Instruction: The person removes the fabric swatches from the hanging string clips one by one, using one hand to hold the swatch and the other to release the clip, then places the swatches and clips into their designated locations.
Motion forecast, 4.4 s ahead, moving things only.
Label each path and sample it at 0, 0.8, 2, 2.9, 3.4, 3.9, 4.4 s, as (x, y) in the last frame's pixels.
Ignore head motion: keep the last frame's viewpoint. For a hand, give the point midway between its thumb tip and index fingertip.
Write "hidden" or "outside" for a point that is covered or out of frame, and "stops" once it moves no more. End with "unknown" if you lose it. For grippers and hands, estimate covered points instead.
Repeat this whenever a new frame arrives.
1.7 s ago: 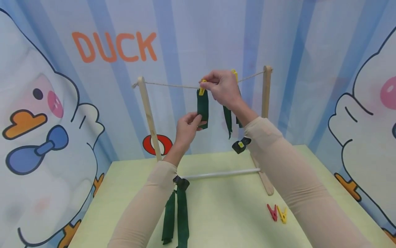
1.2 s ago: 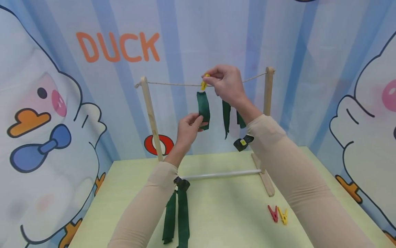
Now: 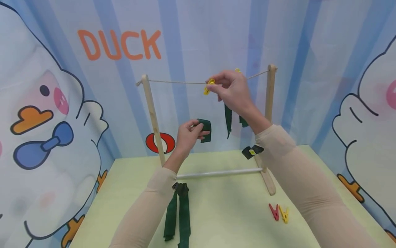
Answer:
green fabric strip: (206, 128) (202, 142) (198, 164) (197, 194) (196, 203) (196, 207) (196, 207)
yellow clothespin: (209, 86) (238, 113) (266, 154) (276, 187) (285, 202) (288, 207) (290, 208)
left hand: (203, 123) (198, 136) (195, 154) (194, 180) (194, 191) (195, 196) (193, 194)
right hand: (207, 87) (234, 113) (259, 149) (264, 173) (276, 191) (279, 193) (281, 195)

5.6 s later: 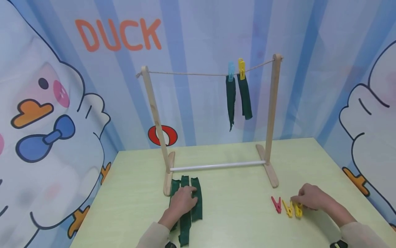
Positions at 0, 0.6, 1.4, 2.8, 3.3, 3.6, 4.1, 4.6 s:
left hand: (197, 188) (196, 188) (196, 182) (190, 136) (189, 125) (192, 119) (199, 114) (206, 110)
right hand: (288, 196) (287, 195) (290, 185) (284, 127) (278, 115) (269, 108) (255, 100) (242, 94)

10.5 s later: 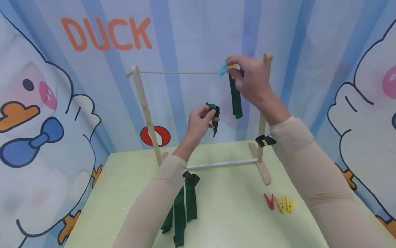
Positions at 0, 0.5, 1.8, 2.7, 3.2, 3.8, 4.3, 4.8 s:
green fabric strip with pointed end: (215, 116) (213, 125) (208, 147) (206, 161) (206, 174) (204, 184) (204, 190) (203, 193)
light blue clothespin: (224, 70) (231, 78) (257, 117) (271, 137) (279, 156) (291, 185) (292, 193) hidden
left hand: (214, 111) (212, 120) (206, 137) (204, 149) (204, 160) (201, 167) (200, 171) (200, 175)
right hand: (224, 70) (230, 84) (250, 117) (261, 138) (269, 152) (278, 172) (281, 179) unknown

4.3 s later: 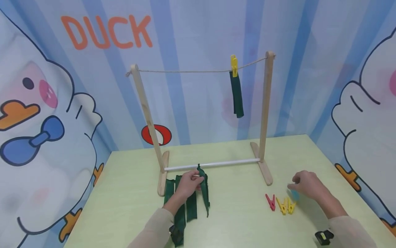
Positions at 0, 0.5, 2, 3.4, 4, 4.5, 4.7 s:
green fabric strip with pointed end: (205, 189) (203, 193) (201, 199) stops
light blue clothespin: (295, 194) hidden (298, 206) stops
left hand: (201, 170) (201, 175) (198, 180) (198, 176) (197, 175) stops

